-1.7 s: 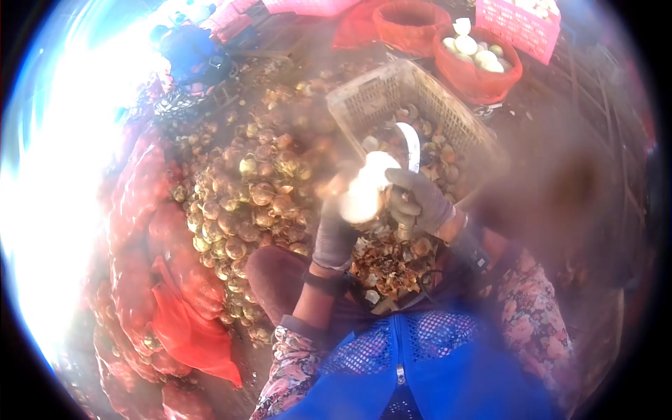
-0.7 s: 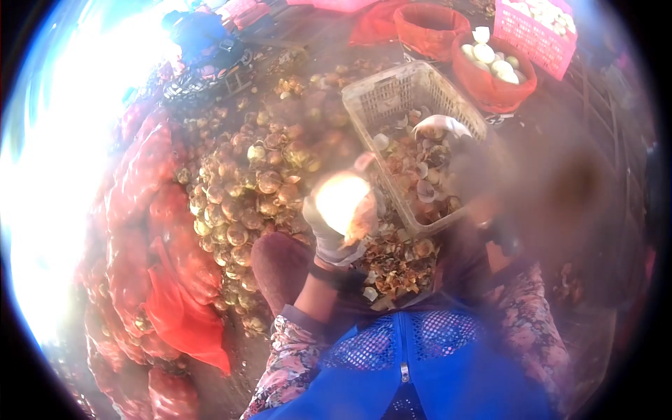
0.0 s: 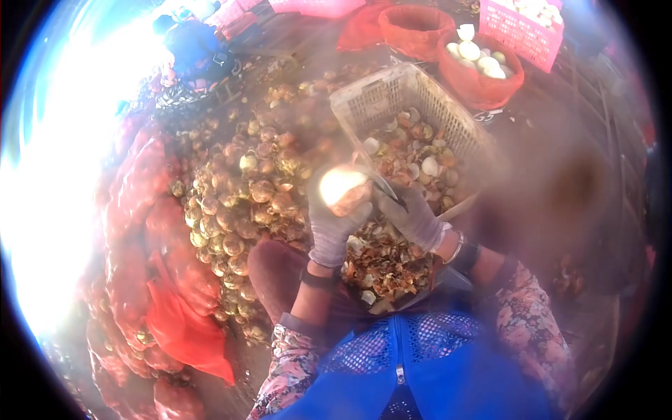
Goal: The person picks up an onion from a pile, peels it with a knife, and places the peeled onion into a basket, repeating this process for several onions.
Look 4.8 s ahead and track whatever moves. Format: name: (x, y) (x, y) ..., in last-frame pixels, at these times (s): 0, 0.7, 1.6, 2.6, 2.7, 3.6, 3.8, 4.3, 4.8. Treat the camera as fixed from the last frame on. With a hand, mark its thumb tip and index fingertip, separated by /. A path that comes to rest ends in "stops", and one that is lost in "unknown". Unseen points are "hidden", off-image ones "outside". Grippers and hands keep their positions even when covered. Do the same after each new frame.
curved knife: (395, 198) (377, 202) (413, 171) (383, 203) (384, 204) (408, 176) (414, 173) (419, 160) (414, 166)
large onion: (344, 189) (343, 200) (352, 219) (343, 193) (351, 196) (354, 199) (352, 187) (348, 204) (356, 192)
left hand: (368, 203)/(329, 165) (353, 200)/(321, 177) (345, 239)/(360, 201) (347, 208)/(353, 178) (356, 211)/(356, 180) (363, 220)/(341, 171) (345, 197)/(349, 167) (361, 205)/(351, 177) (337, 188)/(362, 174)
right hand: (376, 196)/(365, 177) (368, 206)/(353, 194) (397, 196)/(397, 212) (372, 199)/(366, 170) (370, 201)/(367, 169) (388, 186)/(374, 174) (390, 176)/(386, 144) (406, 166)/(390, 174) (391, 170)/(389, 184)

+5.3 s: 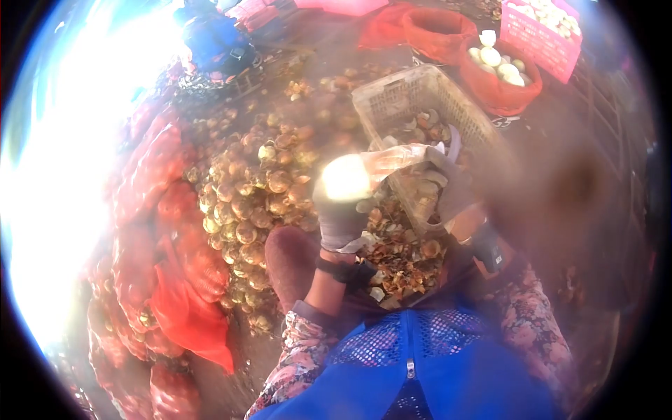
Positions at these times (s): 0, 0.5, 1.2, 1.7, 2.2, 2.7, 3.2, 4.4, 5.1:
curved knife: (450, 160) (433, 172) (412, 187) (414, 201) (465, 92) (350, 176) hidden hidden (386, 166)
large onion: (345, 180) (300, 181) (387, 205) (386, 222) (438, 56) hidden hidden hidden hidden
left hand: (334, 177)/(355, 158) (276, 185)/(298, 156) (377, 196)/(369, 164) (340, 186)/(328, 175) (334, 199)/(331, 189) (248, 228)/(257, 217) (221, 240)/(224, 226) (242, 231)/(245, 221) (311, 193)/(340, 173)
right hand: (428, 148)/(423, 154) (455, 141)/(444, 128) (396, 211)/(388, 167) (405, 215)/(392, 217) (452, 122)/(436, 132) (335, 186)/(337, 188) (316, 249)/(310, 243) (314, 227)/(319, 213) (381, 176)/(364, 147)

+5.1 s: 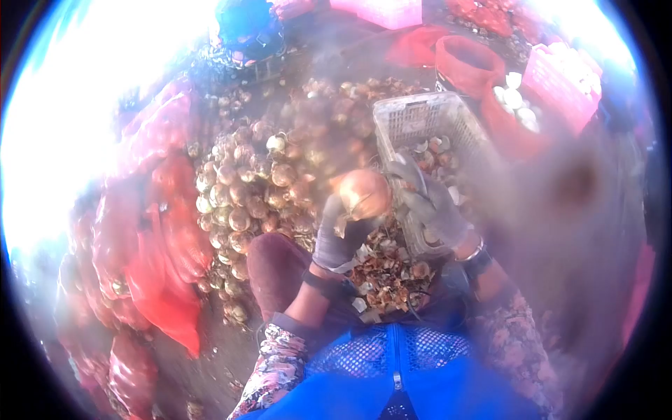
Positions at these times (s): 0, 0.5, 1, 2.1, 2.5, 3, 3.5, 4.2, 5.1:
curved knife: (410, 184) (401, 214) (391, 215) hidden hidden (400, 209) (440, 187) (440, 193) (395, 227)
brown onion with dry stem: (364, 194) (358, 204) (359, 204) (370, 218) (378, 224) (365, 231) (389, 204) (346, 202) (365, 210)
left hand: (334, 195)/(363, 181) (343, 209)/(351, 182) (371, 217)/(346, 178) (378, 217)/(367, 194) (360, 207)/(385, 207) (353, 222)/(375, 202) (376, 201)/(392, 190) (318, 198)/(361, 182) (386, 215)/(360, 189)
right hand: (402, 193)/(393, 162) (393, 221)/(384, 192) (384, 221)/(371, 201) (386, 229)/(378, 223) (393, 219)/(388, 212) (397, 240)/(379, 215) (416, 193)/(407, 188) (424, 185)/(411, 185) (389, 225)/(391, 187)

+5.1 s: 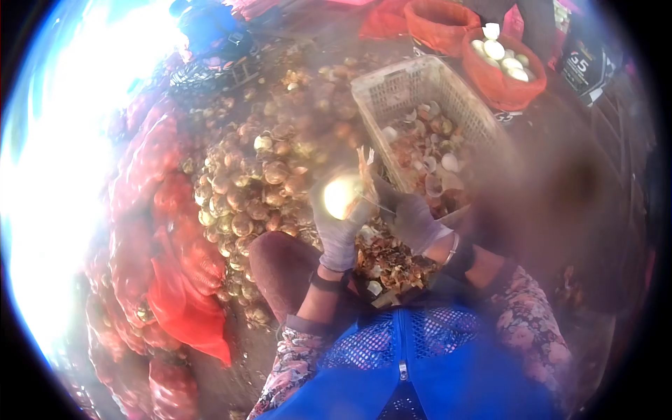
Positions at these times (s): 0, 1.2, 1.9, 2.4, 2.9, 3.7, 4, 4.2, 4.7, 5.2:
curved knife: (383, 209) (391, 188) (461, 171) (496, 162) (439, 183) (451, 172) (446, 177) (443, 180) (436, 187) (429, 194)
brown onion with dry stem: (345, 197) (358, 209) (414, 201) (410, 188) (406, 188) (403, 188) (390, 187) (367, 173) (370, 171) (394, 173)
left hand: (368, 199)/(338, 176) (356, 212)/(366, 178) (419, 206)/(419, 191) (417, 205)/(399, 165) (418, 206)/(397, 164) (414, 197)/(395, 170) (397, 207)/(380, 180) (366, 175)/(377, 167) (372, 177)/(371, 161) (405, 191)/(391, 158)
right hand: (378, 207)/(371, 168) (373, 209)/(358, 185) (436, 199)/(437, 194) (473, 152)/(472, 131) (432, 197)/(417, 169) (434, 184)/(428, 185) (414, 195)/(411, 171) (415, 195)/(408, 172) (450, 172)/(451, 153) (424, 190)/(416, 177)

